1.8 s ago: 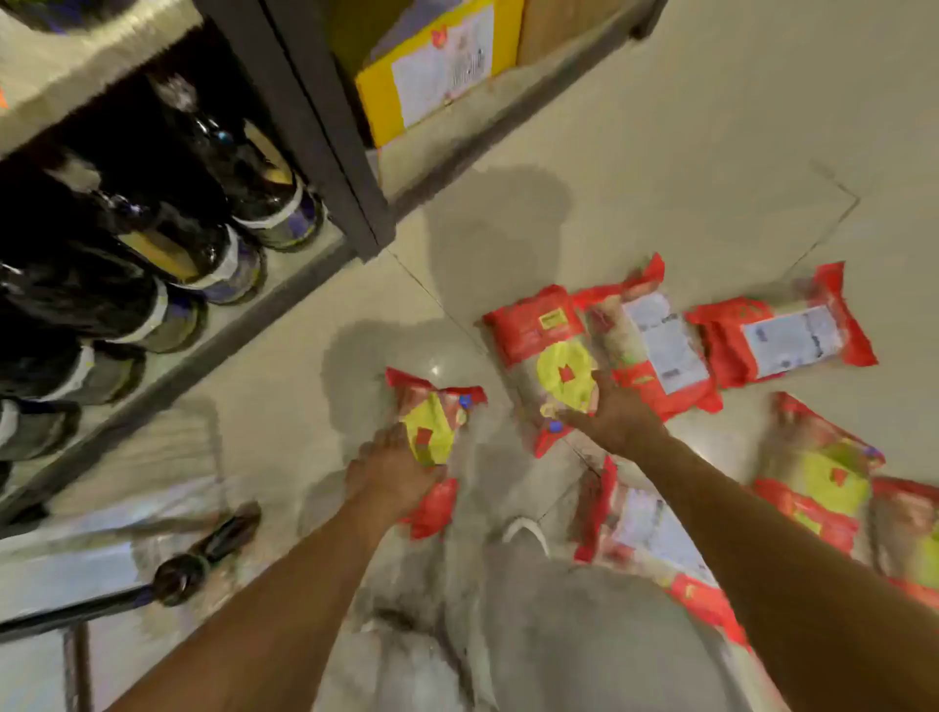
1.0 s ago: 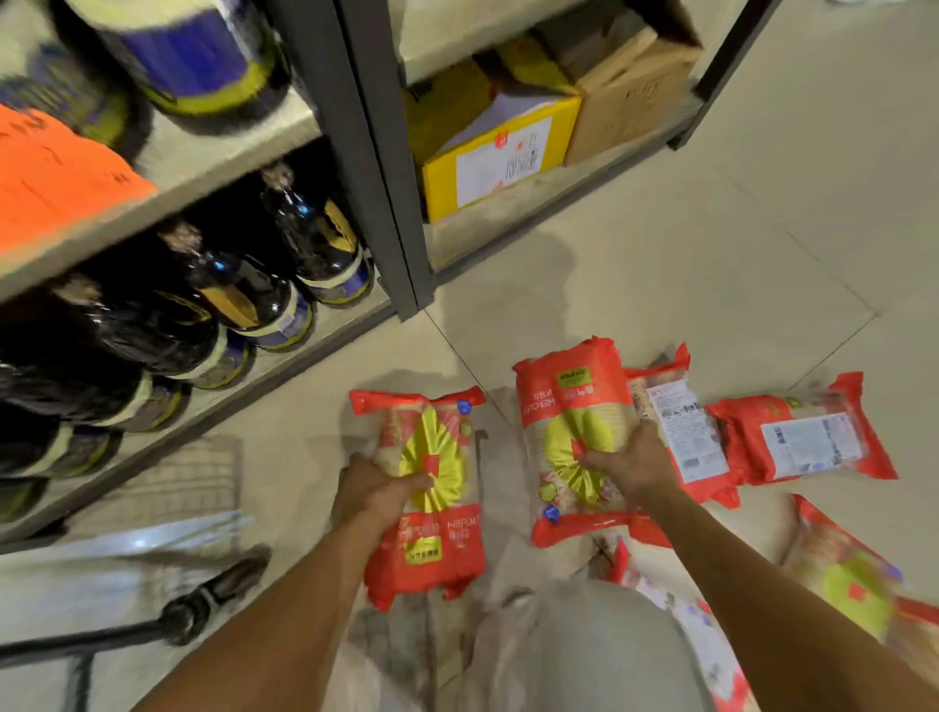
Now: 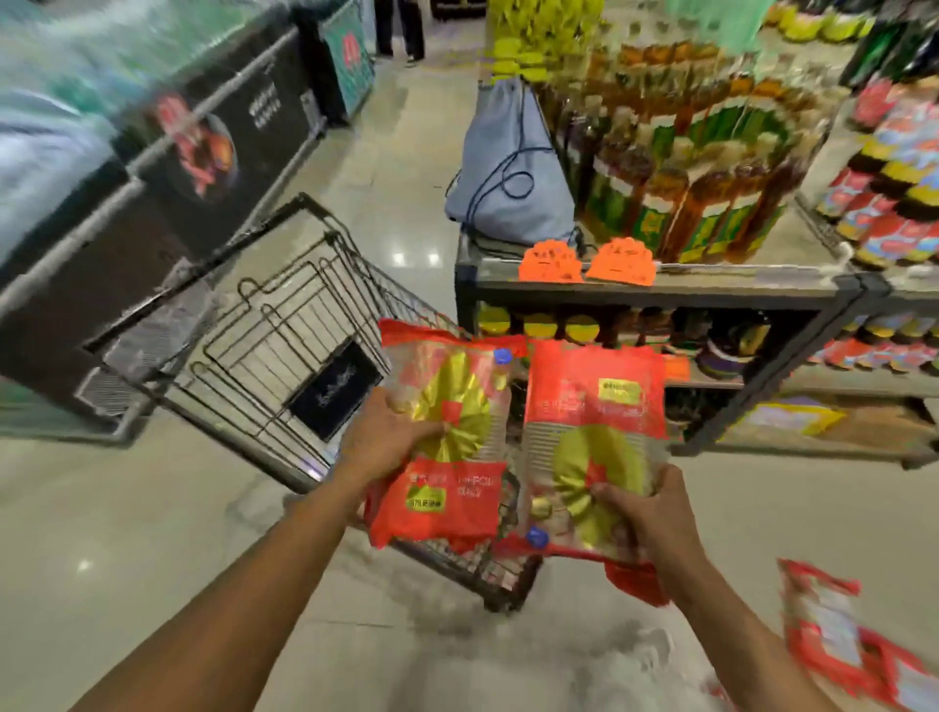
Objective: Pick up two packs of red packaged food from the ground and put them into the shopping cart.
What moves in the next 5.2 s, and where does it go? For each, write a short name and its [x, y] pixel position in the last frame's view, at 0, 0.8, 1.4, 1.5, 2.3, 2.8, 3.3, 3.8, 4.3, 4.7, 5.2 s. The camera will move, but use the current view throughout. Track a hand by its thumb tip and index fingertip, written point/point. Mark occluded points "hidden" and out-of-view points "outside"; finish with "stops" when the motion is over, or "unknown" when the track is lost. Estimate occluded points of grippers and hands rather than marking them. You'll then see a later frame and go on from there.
red food pack with gold leaf logo: [445, 436] [381, 414] [404, 438] stops
red food pack with gold leaf logo: [593, 458] [450, 445] [457, 471] [455, 464] stops
red food pack with gold leaf logo: outside outside outside outside outside outside outside outside outside [759, 696] outside
left hand: [450, 426]/[410, 400] [382, 383]/[359, 369] [399, 414]/[397, 402] [400, 404]/[400, 394] [361, 389]/[406, 348] outside/[747, 701] outside outside outside [783, 710]/[774, 685] outside
right hand: [589, 491]/[632, 470] [431, 432]/[466, 444] [441, 458]/[465, 472] [440, 449]/[469, 461] [370, 433]/[444, 432] outside outside outside outside outside outside

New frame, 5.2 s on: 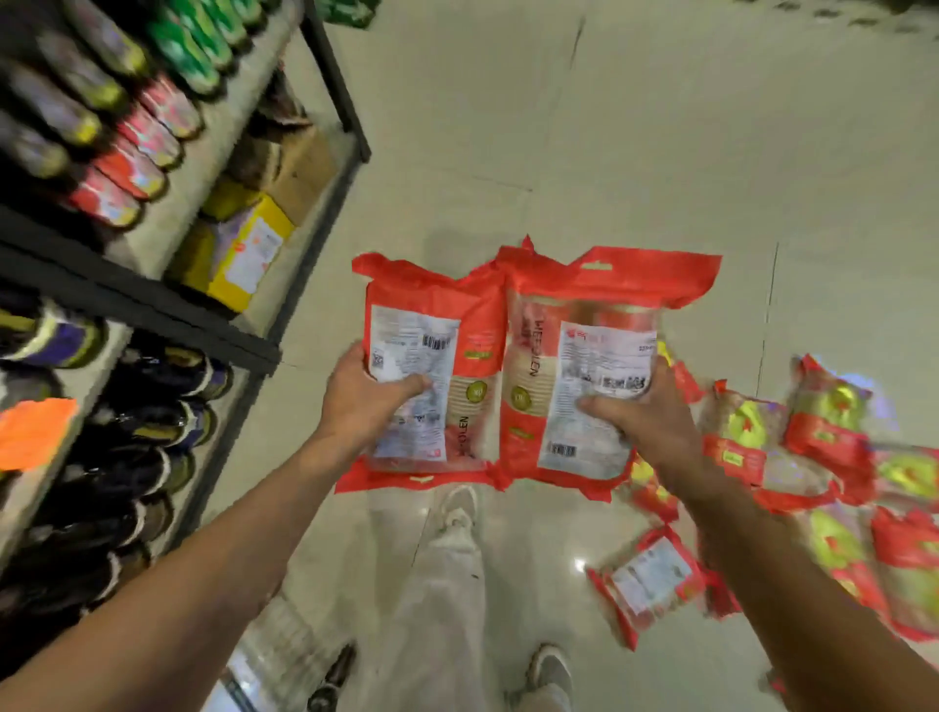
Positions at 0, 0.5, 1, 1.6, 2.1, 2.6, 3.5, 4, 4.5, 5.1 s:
red food pack with gold leaf logo: [428, 376] hidden hidden outside outside outside stops
red food pack with gold leaf logo: [584, 370] hidden hidden outside outside outside hidden hidden hidden hidden
right hand: [581, 412]/[586, 371] outside unknown

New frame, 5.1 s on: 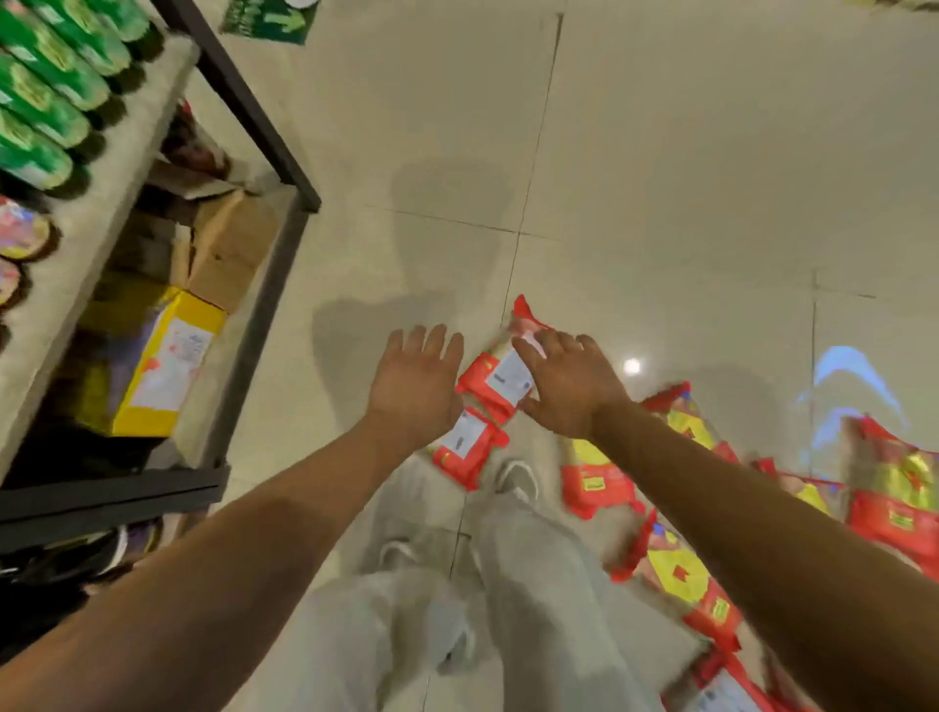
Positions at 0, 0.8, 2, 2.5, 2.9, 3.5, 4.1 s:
red food pack with gold leaf logo: [462, 440] [437, 429] hidden hidden hidden hidden outside
red food pack with gold leaf logo: [508, 367] [517, 364] hidden hidden hidden hidden outside
left hand: [455, 390]/[452, 332] [438, 432]/[449, 407] unknown
right hand: [514, 396]/[521, 335] [502, 359]/[488, 350] unknown

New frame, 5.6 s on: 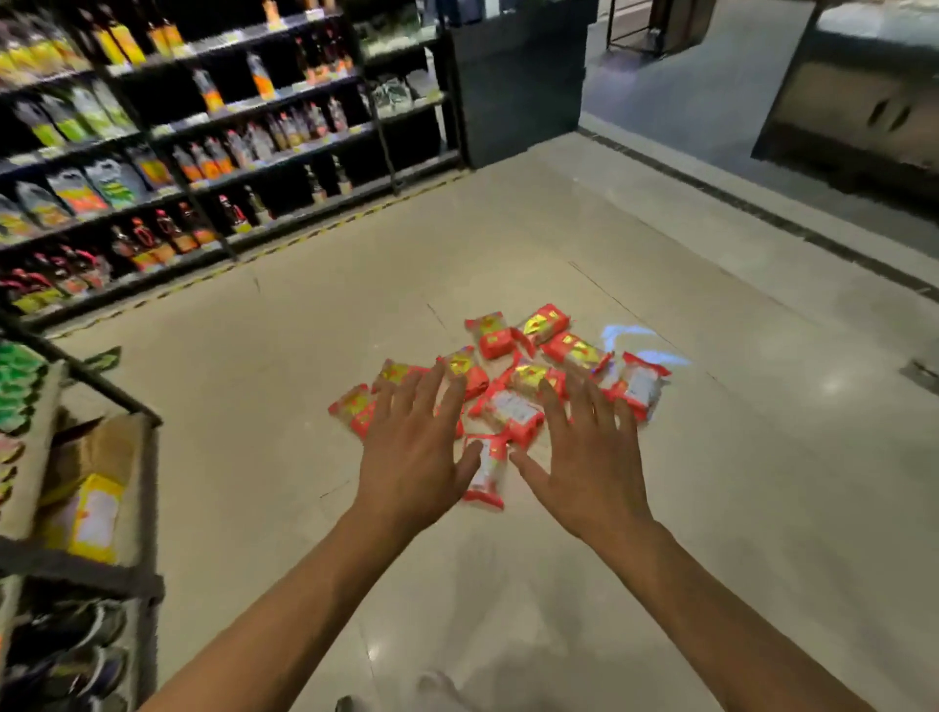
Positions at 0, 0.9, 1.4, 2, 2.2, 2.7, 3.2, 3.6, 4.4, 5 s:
red food pack with gold leaf logo: [486, 470] [486, 470] [483, 468] [453, 420] [427, 364] [255, 301] outside hidden outside outside
red food pack with gold leaf logo: [509, 411] [509, 411] [507, 412] [502, 383] [476, 329] [343, 239] outside outside outside outside
left hand: [482, 436]/[459, 379] [466, 366]/[458, 345] [480, 458]/[467, 455] [454, 414]/[444, 411] [425, 362]/[416, 356] [258, 301]/[220, 298] outside unknown
right hand: [512, 447]/[545, 383] [479, 351]/[490, 333] [512, 411]/[522, 398] [503, 387]/[515, 373] [481, 337]/[497, 322] [353, 259]/[367, 232] [54, 532]/[46, 456] outside outside outside

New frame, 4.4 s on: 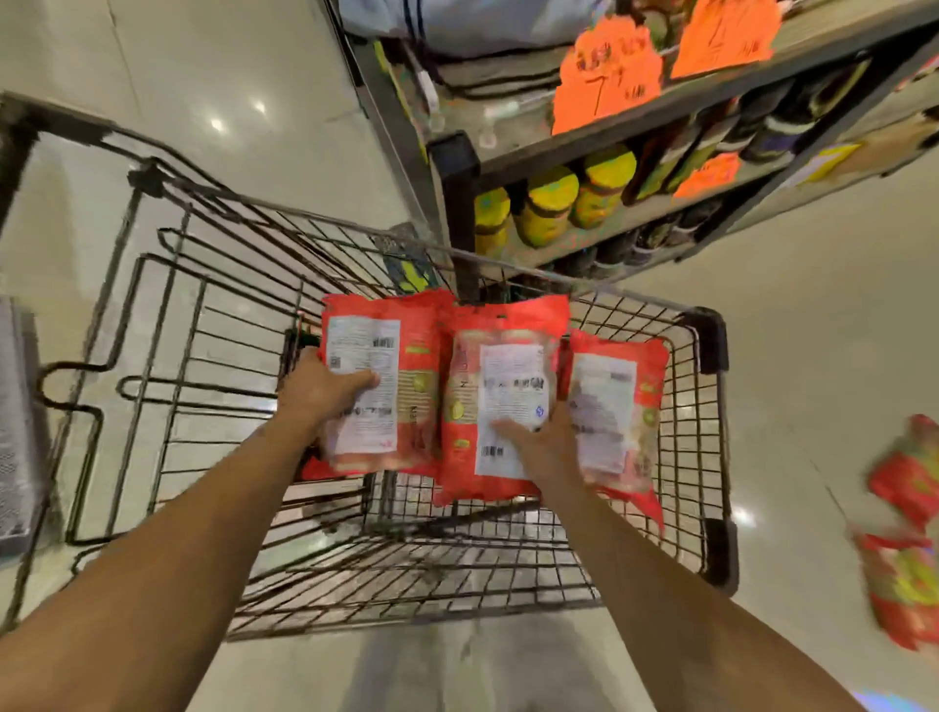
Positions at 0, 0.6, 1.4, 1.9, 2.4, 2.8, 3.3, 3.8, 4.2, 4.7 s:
red food pack with gold leaf logo: [910, 470] [910, 470] [910, 470] [910, 470] [910, 470] [910, 470] [910, 470] [923, 476] outside outside
red food pack with gold leaf logo: [902, 587] [902, 587] [902, 587] [902, 587] [902, 587] [902, 587] [902, 587] [911, 578] outside outside
left hand: [376, 378]/[345, 369] [372, 356]/[363, 313] unknown
right hand: [489, 423]/[527, 409] [456, 354]/[511, 304] unknown

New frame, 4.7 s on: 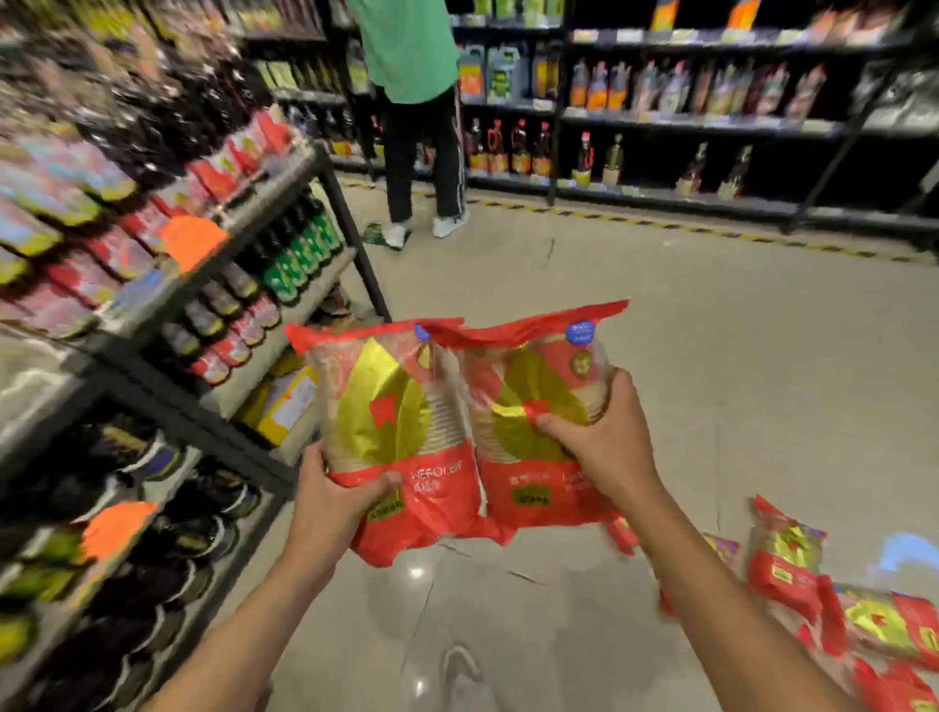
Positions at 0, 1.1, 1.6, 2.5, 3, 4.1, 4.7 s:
red food pack with gold leaf logo: [396, 437] hidden outside outside hidden hidden hidden
red food pack with gold leaf logo: [537, 418] hidden outside outside outside hidden hidden

